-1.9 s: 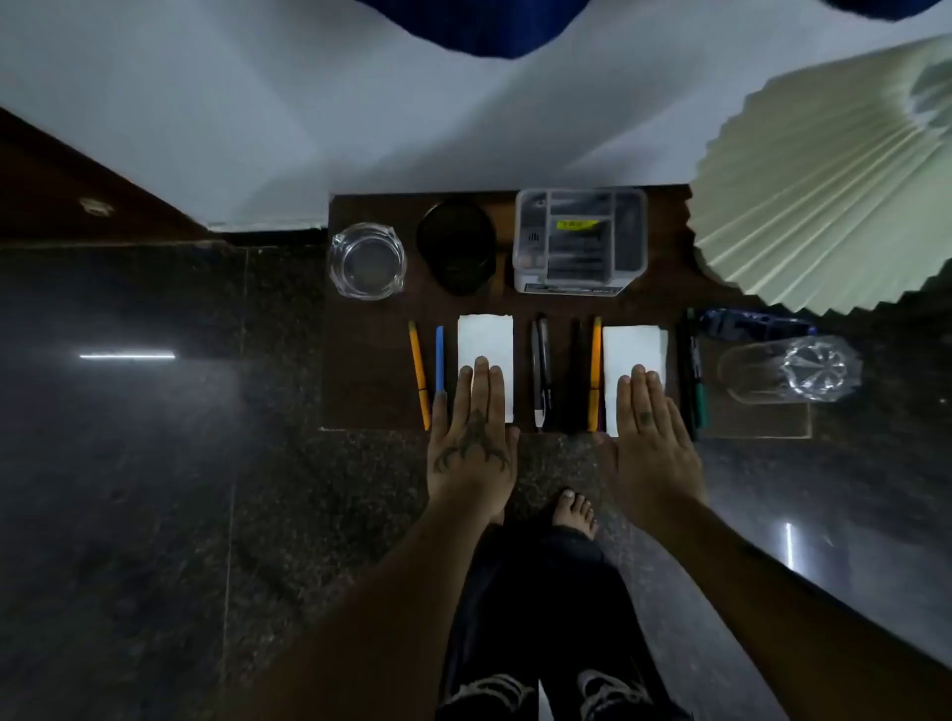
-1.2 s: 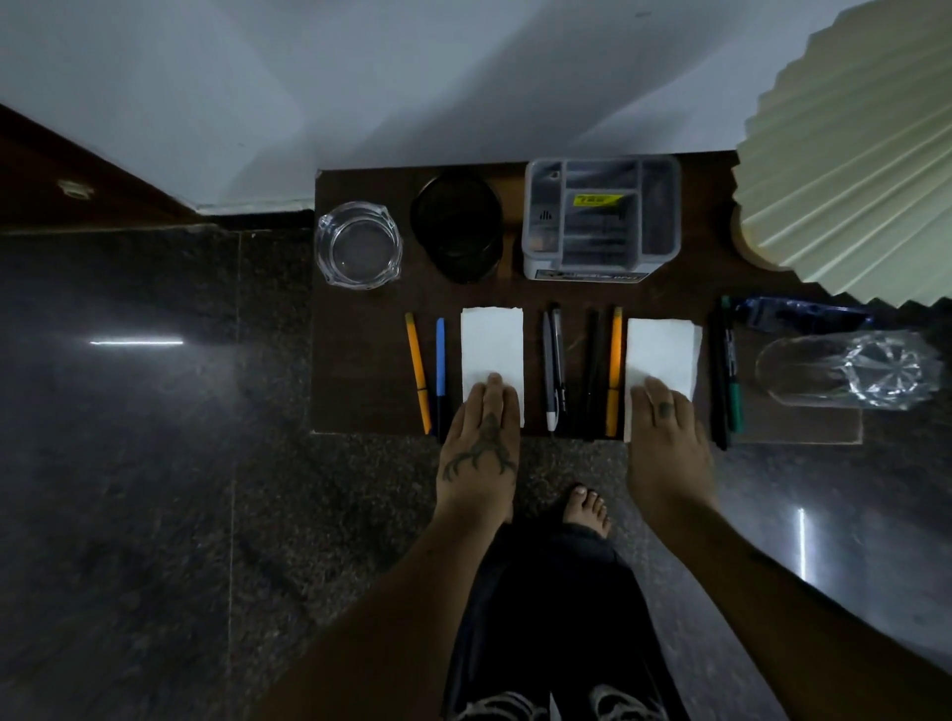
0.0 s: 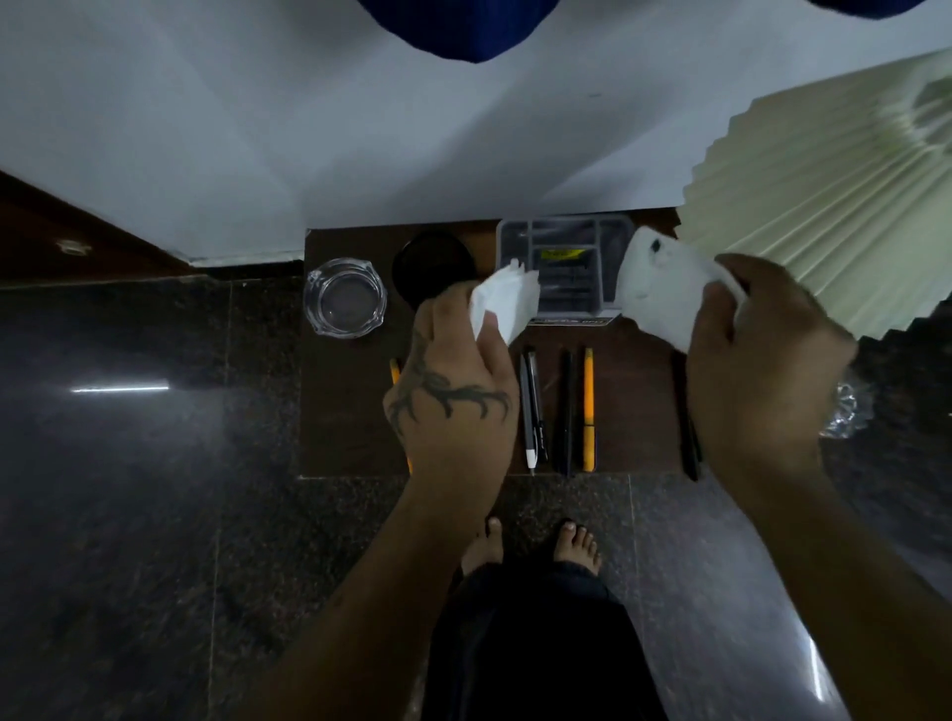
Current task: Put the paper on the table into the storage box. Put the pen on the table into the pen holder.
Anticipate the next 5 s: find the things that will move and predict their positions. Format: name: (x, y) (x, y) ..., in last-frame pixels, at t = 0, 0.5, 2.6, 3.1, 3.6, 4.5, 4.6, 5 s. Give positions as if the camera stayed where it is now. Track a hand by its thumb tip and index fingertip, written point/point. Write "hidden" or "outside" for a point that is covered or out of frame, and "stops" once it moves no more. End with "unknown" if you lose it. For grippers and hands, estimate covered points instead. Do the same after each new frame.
white folded paper: (506, 300) (509, 243) (497, 244) stops
white paper with blue mark: (669, 288) (644, 245) (640, 266) stops
gray pen with white end: (527, 410) (527, 410) (527, 410) (524, 402) (530, 406) (382, 312) (387, 299) (386, 290)
orange pen: (589, 409) (589, 409) (589, 409) (585, 402) (593, 399) (492, 340) (488, 329) (472, 286)
left hand: (488, 312)/(468, 285) (527, 298)/(537, 307) unknown
right hand: (727, 275)/(724, 249) (693, 212)/(695, 186) (610, 426)/(620, 435) (590, 439)/(603, 435) (603, 443)/(617, 442) (508, 351)/(505, 330) (496, 324)/(494, 306) (486, 277)/(482, 263)

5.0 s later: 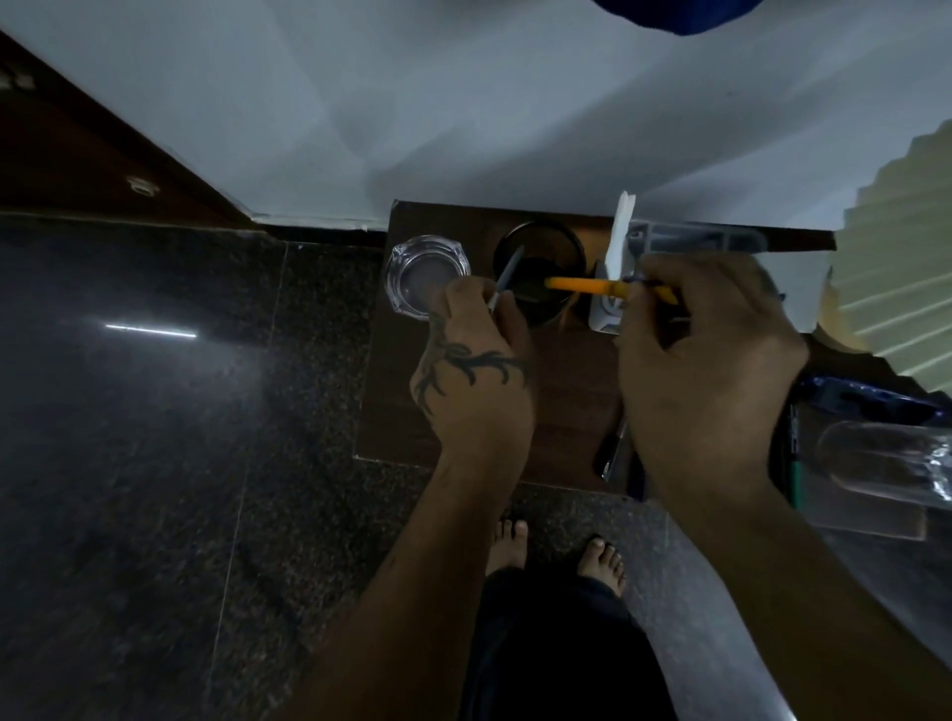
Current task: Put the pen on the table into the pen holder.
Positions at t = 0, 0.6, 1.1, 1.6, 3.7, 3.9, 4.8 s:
gray pen with white end: (504, 279) (526, 292) stops
orange pen: (607, 288) (545, 295) (553, 295) stops
black pen with clear barrel: (613, 442) (613, 442) (613, 442) (613, 442) hidden (523, 269) hidden
dark navy pen: (637, 476) (637, 476) (637, 476) (637, 476) hidden (602, 260) (579, 272)
left hand: (497, 362)/(519, 400) (514, 293)/(509, 306) (508, 326)/(495, 328) (606, 479)/(581, 460) unknown
right hand: (650, 284)/(644, 267) (561, 301)/(562, 274) (604, 317)/(595, 288) (676, 486)/(668, 497) unknown

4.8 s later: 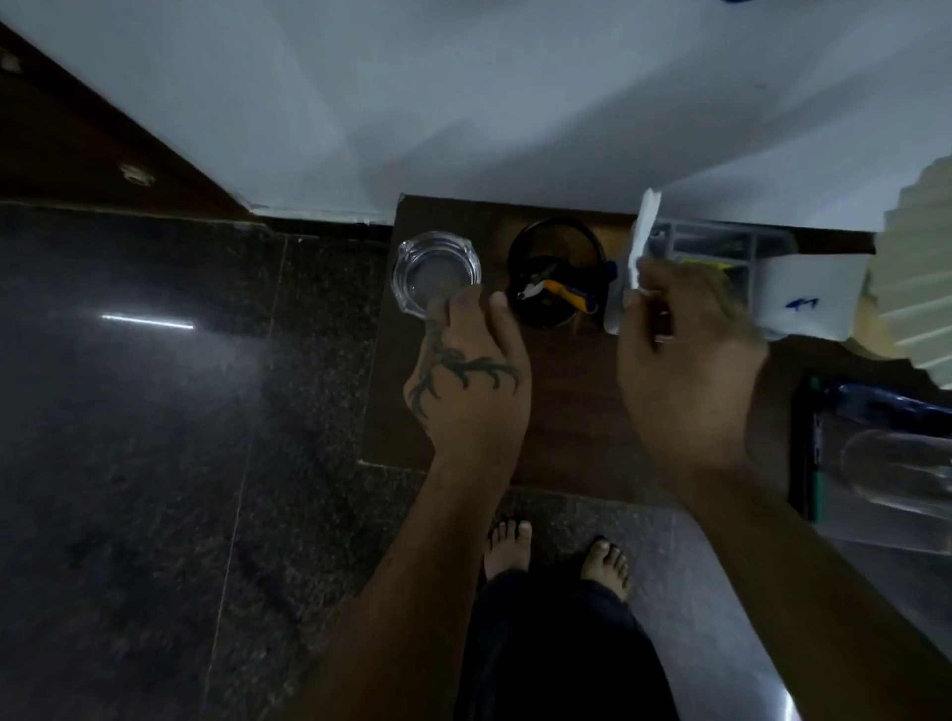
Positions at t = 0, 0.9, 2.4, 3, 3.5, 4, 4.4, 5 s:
orange pen: hidden (480, 405) (470, 410) (541, 262) (540, 270) stops
blue pen with dark cap: hidden (506, 414) (661, 343) (597, 249) (584, 272) (579, 284) (579, 284) hidden
left hand: (486, 300)/(476, 309) (481, 449)/(457, 448) (469, 414)/(443, 402) (545, 331)/(518, 325) (542, 292)/(528, 268) (535, 332)/(518, 316) (613, 442)/(593, 428) (758, 544)/(735, 527)
right hand: (647, 290)/(647, 265) (501, 470)/(516, 449) (742, 408)/(752, 388) (650, 248)/(639, 226) (615, 271)/(607, 246) (646, 344)/(637, 332) (694, 496)/(691, 473) (878, 562)/(863, 546)

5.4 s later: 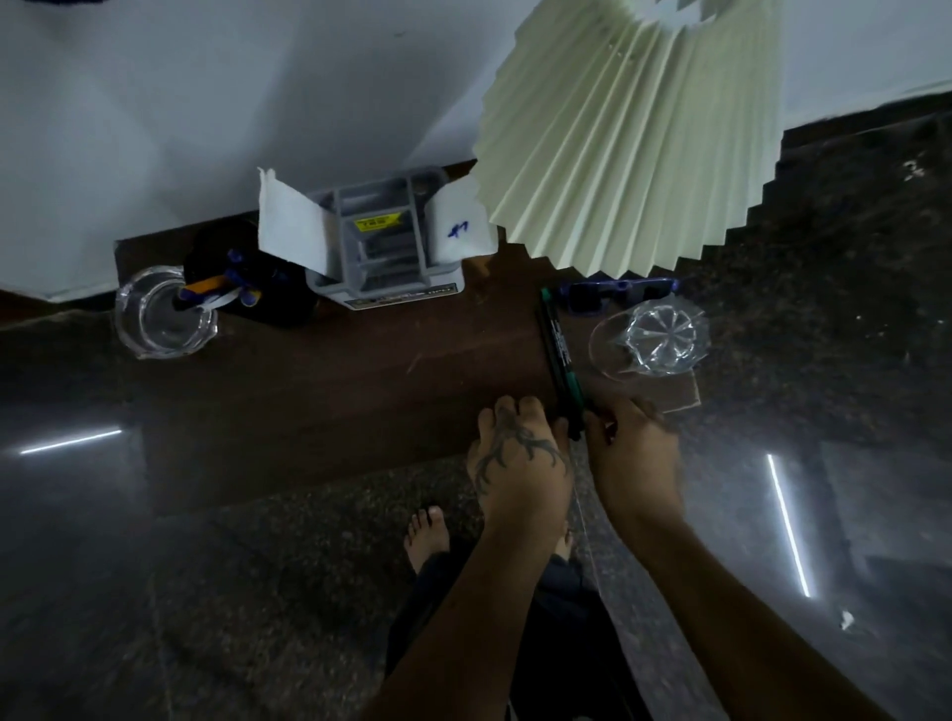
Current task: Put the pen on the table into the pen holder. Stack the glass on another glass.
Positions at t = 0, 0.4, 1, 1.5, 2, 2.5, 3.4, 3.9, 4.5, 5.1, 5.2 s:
slim black pen: (558, 372) (553, 364) (533, 362) (457, 380) (281, 453) (92, 289) hidden hidden hidden hidden hidden
green marker pen: (562, 349) (561, 348) (562, 346) (518, 381) (311, 388) (99, 253) (204, 266) (218, 266) stops
left hand: (560, 416)/(535, 411) (572, 395)/(540, 396) (535, 396)/(520, 400) (455, 416)/(444, 420) (263, 452)/(257, 435) (62, 327)/(40, 328) (179, 276)/(184, 267) (179, 341)/(170, 333) (457, 428)/(442, 417) (589, 352)/(581, 360) (595, 338)/(594, 354)
right hand: (596, 411)/(599, 406) (588, 412)/(592, 401) (580, 408)/(591, 400) (550, 411)/(560, 405) (330, 402)/(336, 382) (88, 255)/(94, 231) (211, 274)/(196, 250) (265, 341)/(268, 323) (499, 470)/(510, 465) (675, 403)/(666, 398) (704, 376)/(690, 375)

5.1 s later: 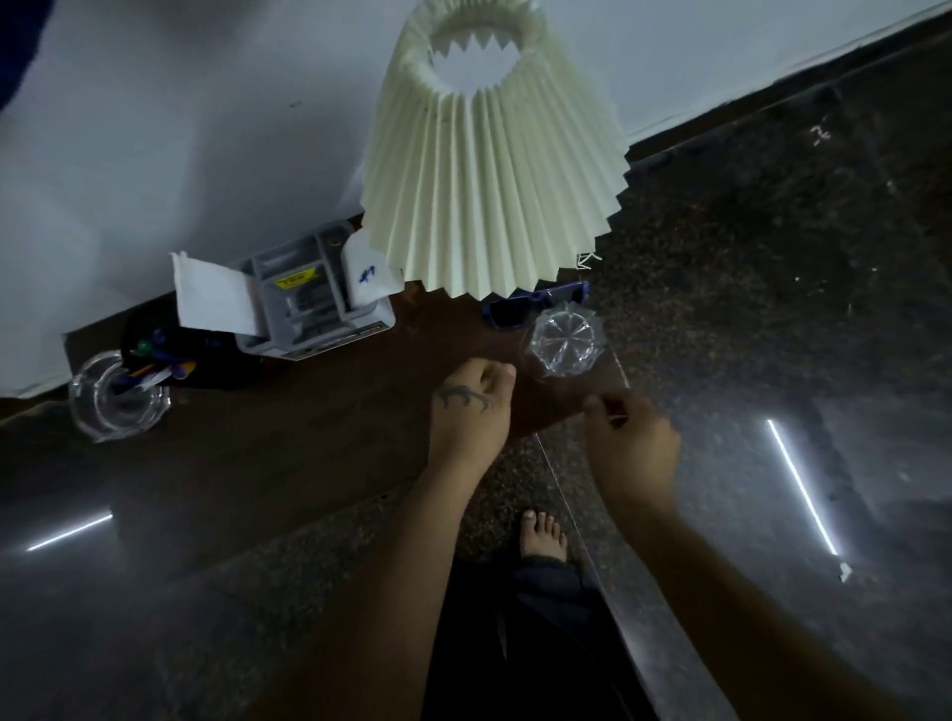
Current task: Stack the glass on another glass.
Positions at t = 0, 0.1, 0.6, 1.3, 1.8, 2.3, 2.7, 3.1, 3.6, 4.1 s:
tall clear drinking glass: (565, 342) (565, 342) (562, 342) (517, 377) (358, 465) (148, 541) (36, 488) (12, 437) (15, 393) (37, 386)
left hand: (508, 363)/(507, 372) (512, 349)/(518, 364) (521, 323)/(536, 364) (475, 358)/(504, 383) (313, 454)/(351, 465) (103, 527)/(152, 529) outside/(16, 477) outside (8, 435)/outside (27, 425)/(8, 383)
right hand: (596, 396)/(590, 392) (618, 367)/(608, 368) (587, 317)/(576, 337) (538, 349)/(520, 365) (369, 431)/(351, 453) (161, 508)/(142, 520) (80, 482)/(57, 474) (46, 448)/(8, 424) (66, 403)/(22, 378) (86, 393)/(54, 382)

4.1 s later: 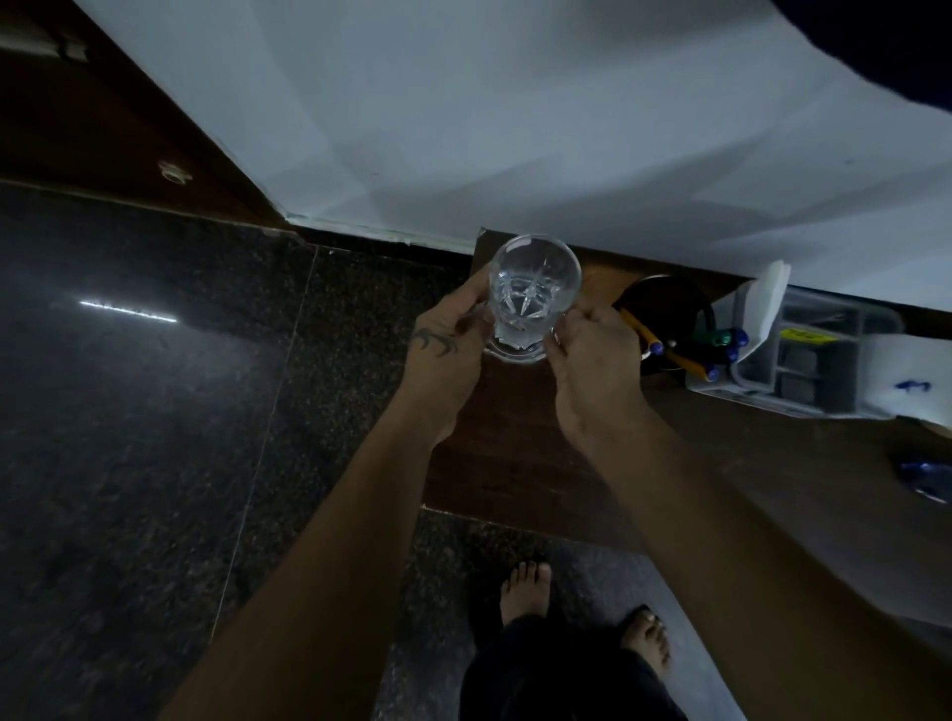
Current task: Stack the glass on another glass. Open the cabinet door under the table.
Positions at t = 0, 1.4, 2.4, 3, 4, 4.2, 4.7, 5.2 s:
tall clear drinking glass: (530, 290) (503, 297) (503, 297) (503, 297) (503, 297) hidden hidden hidden
dark wooden cabinet door: hidden hidden hidden hidden (555, 529) (554, 536) (532, 572) (489, 627)
left hand: (495, 318)/(499, 268) (496, 410)/(491, 379) (783, 531)/(759, 492) (750, 628)/(724, 588) (652, 571)/(626, 555) (646, 584)/(631, 557) (606, 643)/(590, 603) outside/(511, 694)
right hand: (561, 321)/(553, 298) (615, 419)/(595, 405) (893, 573)/(853, 547) (828, 640)/(803, 615) (722, 603)/(702, 574) (718, 595)/(703, 564) (665, 651)/(655, 630) outside

